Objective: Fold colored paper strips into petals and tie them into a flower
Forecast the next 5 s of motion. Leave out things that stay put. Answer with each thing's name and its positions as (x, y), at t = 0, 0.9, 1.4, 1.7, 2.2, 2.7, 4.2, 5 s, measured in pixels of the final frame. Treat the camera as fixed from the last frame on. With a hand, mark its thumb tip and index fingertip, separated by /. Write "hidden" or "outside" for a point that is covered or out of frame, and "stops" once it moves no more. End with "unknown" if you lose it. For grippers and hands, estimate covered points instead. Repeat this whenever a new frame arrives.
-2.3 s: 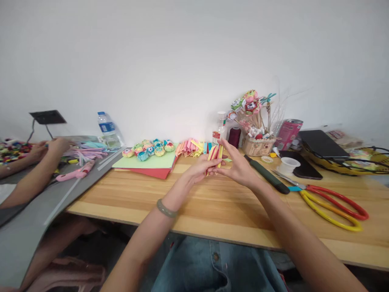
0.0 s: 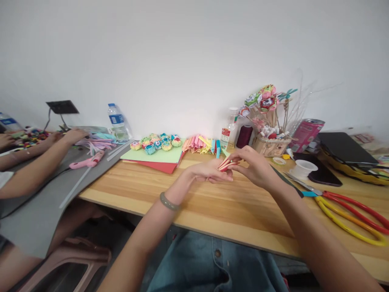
bundle of red and yellow folded paper strips: (227, 165) (226, 179) (221, 183) (221, 182) (220, 183) (226, 166) (249, 184) (237, 187)
left hand: (236, 182)/(230, 177) (222, 183)/(226, 176) (216, 184)/(220, 179) (216, 188)/(219, 175) (214, 186)/(217, 178) (219, 170)/(221, 152) (245, 193)/(254, 179) (254, 180)/(248, 190)
right hand: (229, 165)/(227, 160) (235, 184)/(230, 181) (233, 188)/(223, 181) (233, 188)/(222, 181) (230, 186)/(224, 184) (232, 177)/(226, 179) (252, 185)/(239, 179) (225, 217)/(241, 158)

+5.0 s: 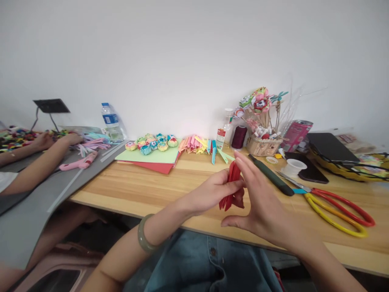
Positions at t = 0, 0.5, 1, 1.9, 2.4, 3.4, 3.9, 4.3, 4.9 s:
bundle of red and yellow folded paper strips: (233, 186) (228, 182) (229, 181) (224, 171) (228, 170) (222, 173) (218, 172) stops
left hand: (248, 179)/(243, 188) (244, 176)/(239, 180) (247, 174)/(241, 181) (238, 174)/(230, 184) (227, 174)/(223, 170) (217, 170)/(217, 176) stops
right hand: (221, 215)/(236, 158) (224, 202)/(235, 157) (221, 202)/(233, 154) (234, 200)/(238, 150) (235, 169)/(226, 170) (236, 176)/(226, 173) (216, 191)/(217, 163) (221, 176)/(219, 164) (222, 172)/(220, 175)

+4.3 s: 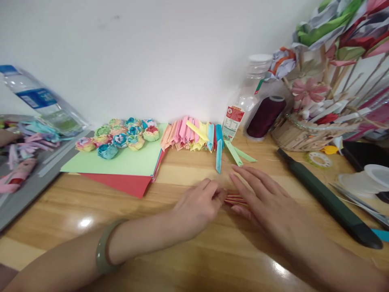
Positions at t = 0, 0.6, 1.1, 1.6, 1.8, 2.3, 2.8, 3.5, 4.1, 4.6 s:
bundle of red and yellow folded paper strips: (232, 200) (227, 197) (216, 197) (222, 197) (225, 197) (230, 198) (238, 200) (310, 273) hidden (338, 275)
left hand: (224, 192)/(221, 200) (222, 194)/(219, 200) (209, 208)/(206, 189) (224, 200)/(222, 198) (223, 198)/(222, 201) (224, 198)/(221, 202) (235, 203)/(229, 204) (332, 279)/(313, 278) unknown
right hand: (232, 206)/(228, 179) (235, 199)/(229, 200) (234, 203)/(227, 201) (235, 202)/(229, 203) (237, 203)/(228, 201) (241, 204)/(232, 200) (249, 205)/(242, 206) unknown

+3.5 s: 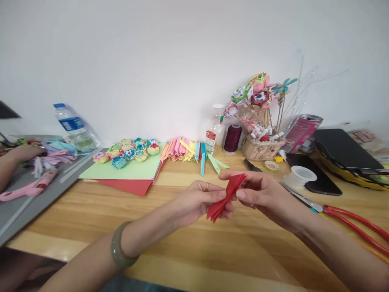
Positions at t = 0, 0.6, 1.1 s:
bundle of red and yellow folded paper strips: (226, 197) (249, 237) (253, 213)
left hand: (229, 193)/(232, 204) (257, 232)/(265, 259) (259, 210)/(253, 224)
right hand: (233, 192)/(219, 181) (259, 228)/(260, 241) (278, 191)/(269, 189)

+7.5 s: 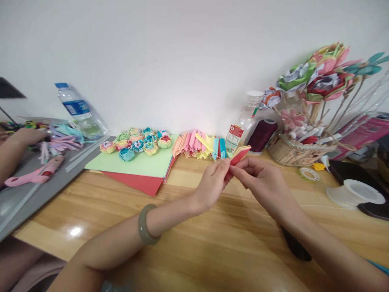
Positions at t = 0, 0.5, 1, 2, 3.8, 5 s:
bundle of red and yellow folded paper strips: (235, 160) (231, 158) (240, 168) (235, 164) (252, 194) (241, 178)
thin beige string: hidden (236, 167) (241, 174) (234, 170) (246, 186) hidden
left hand: (231, 158)/(228, 174) (230, 156)/(226, 164) (239, 164)/(234, 172) (235, 160)/(228, 169) (249, 188)/(250, 189) (237, 177)/(236, 175)
right hand: (230, 166)/(232, 176) (239, 170)/(234, 174) (247, 176)/(246, 184) (245, 180)/(236, 182) unknown

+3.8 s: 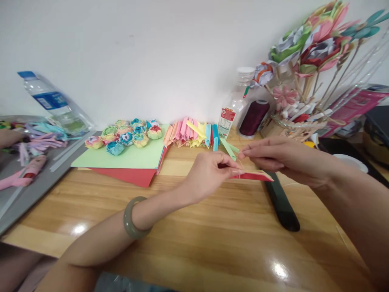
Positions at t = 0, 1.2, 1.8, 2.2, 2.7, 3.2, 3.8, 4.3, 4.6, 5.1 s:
bundle of red and yellow folded paper strips: (244, 175) (233, 161) (223, 156) (223, 155) (225, 156) (228, 155) (224, 153) (227, 155) (236, 152) (245, 152)
thin beige string: (238, 169) hidden (226, 161) (223, 159) (224, 157) (229, 154) (221, 158) (225, 156) (232, 148) (239, 148)
left hand: (241, 169)/(242, 171) (230, 160)/(228, 159) (223, 149)/(220, 149) (220, 144)/(218, 144) (223, 143)/(219, 145) (225, 140)/(221, 144) (221, 141)/(221, 145) (226, 144)/(226, 147) (230, 136)/(235, 144) (243, 151)/(245, 176)

